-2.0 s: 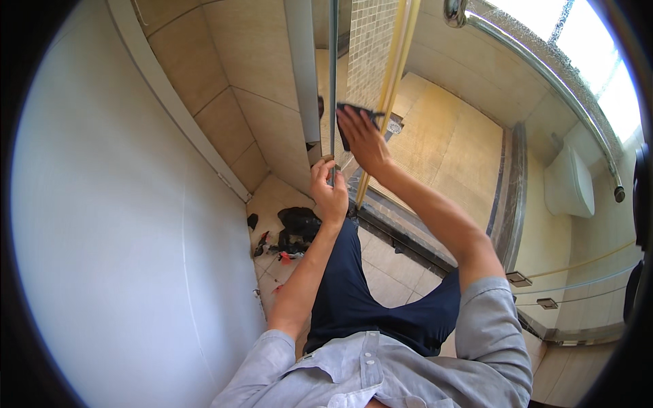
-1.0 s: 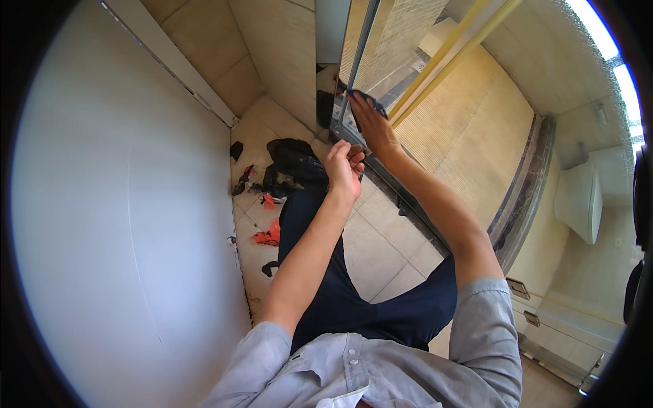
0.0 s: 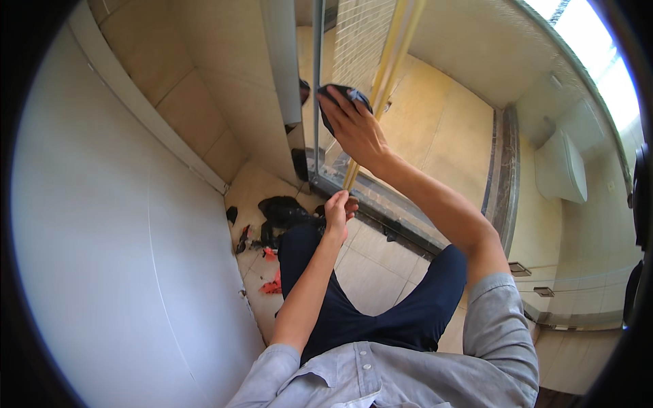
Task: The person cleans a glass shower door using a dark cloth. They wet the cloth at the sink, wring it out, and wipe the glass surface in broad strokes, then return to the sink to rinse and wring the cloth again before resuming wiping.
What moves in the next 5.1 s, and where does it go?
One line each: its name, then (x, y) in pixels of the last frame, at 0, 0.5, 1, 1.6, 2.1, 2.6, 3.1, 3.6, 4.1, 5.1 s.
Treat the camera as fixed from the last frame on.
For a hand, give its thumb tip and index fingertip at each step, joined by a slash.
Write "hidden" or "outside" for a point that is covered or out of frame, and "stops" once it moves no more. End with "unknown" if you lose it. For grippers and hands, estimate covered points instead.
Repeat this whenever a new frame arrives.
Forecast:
dark blue cloth: (343, 105) (424, 98) (393, 115) (364, 256) (390, 253) (393, 237) (508, 239) (532, 107) (444, 19) (482, 83)
left hand: (345, 191)/(349, 191) (364, 145)/(368, 146) (381, 117)/(367, 107) (365, 243)/(361, 231) (377, 262)/(372, 258) (401, 260)/(399, 255) (459, 264)/(463, 247) (501, 186)/(507, 175) (458, 97)/(467, 78) (433, 138)/(433, 128)
right hand: (340, 124)/(329, 103) (425, 115)/(419, 87) (388, 140)/(382, 120) (376, 255)/(381, 220) (396, 238)/(402, 234) (395, 248)/(385, 239) (504, 249)/(507, 237) (507, 103)/(515, 71) (410, 44)/outside (458, 100)/(452, 64)

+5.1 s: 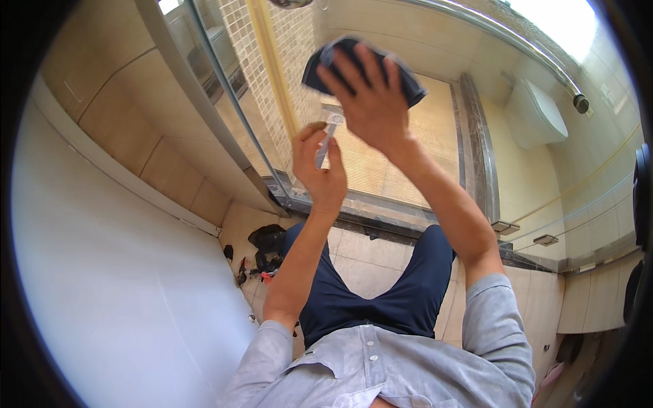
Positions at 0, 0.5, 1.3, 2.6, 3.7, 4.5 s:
dark blue cloth: (362, 73) (439, 73) (468, 89) (560, 126) (510, 212) (477, 196)
left hand: (333, 139)/(328, 131) (371, 130)/(371, 128) (431, 122)/(434, 106) (502, 145)/(517, 129) (523, 153)/(526, 144) (522, 154)/(523, 145)
right hand: (349, 97)/(326, 72) (412, 92)/(403, 63) (442, 100)/(449, 72) (535, 120)/(560, 107) (509, 205)/(522, 210) (466, 197)/(469, 185)

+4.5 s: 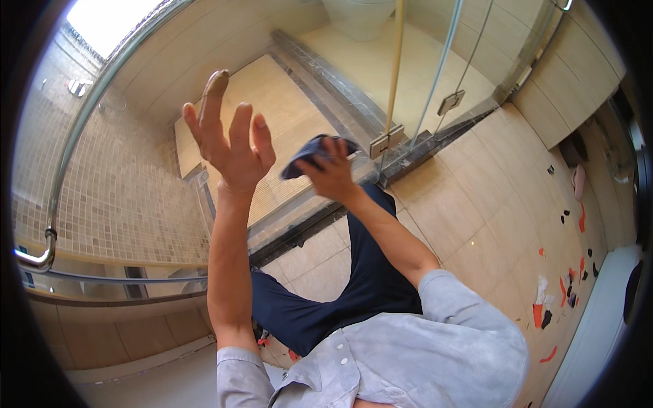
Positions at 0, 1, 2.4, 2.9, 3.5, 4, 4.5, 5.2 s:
dark blue cloth: (318, 155) (279, 121) (255, 172) (252, 210) (227, 230) (200, 247) (245, 250) (279, 240)
left hand: (256, 115)/(250, 104) (209, 152)/(193, 133) (256, 232)/(260, 227) (254, 237)/(260, 237) (232, 245)/(247, 245) (202, 288)/(208, 279) (206, 291)/(210, 283) (210, 284)/(215, 277)
right hand: (310, 165)/(298, 157) (264, 150)/(247, 134) (256, 190)/(243, 184) (256, 219)/(242, 218) (234, 238)/(218, 237) (212, 254)/(192, 256) (251, 254)/(236, 261) (284, 247)/(270, 251)

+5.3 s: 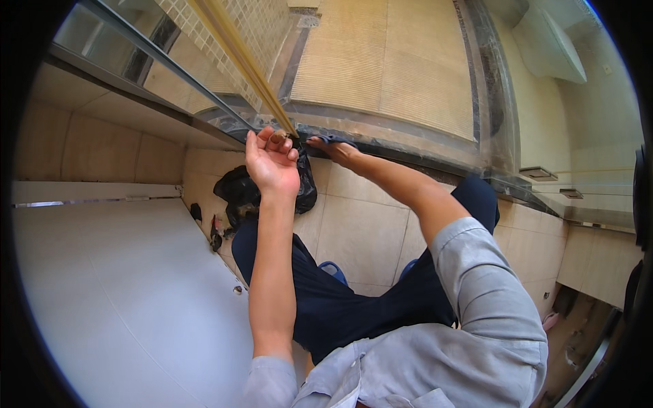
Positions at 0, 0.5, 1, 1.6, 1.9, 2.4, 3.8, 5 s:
dark blue cloth: (329, 141) (363, 145) (347, 120) (388, 103) (405, 56) (430, 153) (371, 151) (454, 178)
left hand: (250, 133)/(268, 131) (276, 125)/(292, 126) (274, 123)/(288, 125) (297, 121)/(313, 124) (332, 125)/(345, 131) (347, 126)/(359, 134) (349, 117)/(360, 130) (423, 171)/(411, 177)
right hand: (330, 152)/(311, 144) (363, 158)/(343, 148) (350, 136)/(325, 121) (377, 119)/(357, 103) (383, 76)/(368, 49) (437, 148)/(445, 153) (384, 142)/(377, 130) (468, 176)/(460, 168)

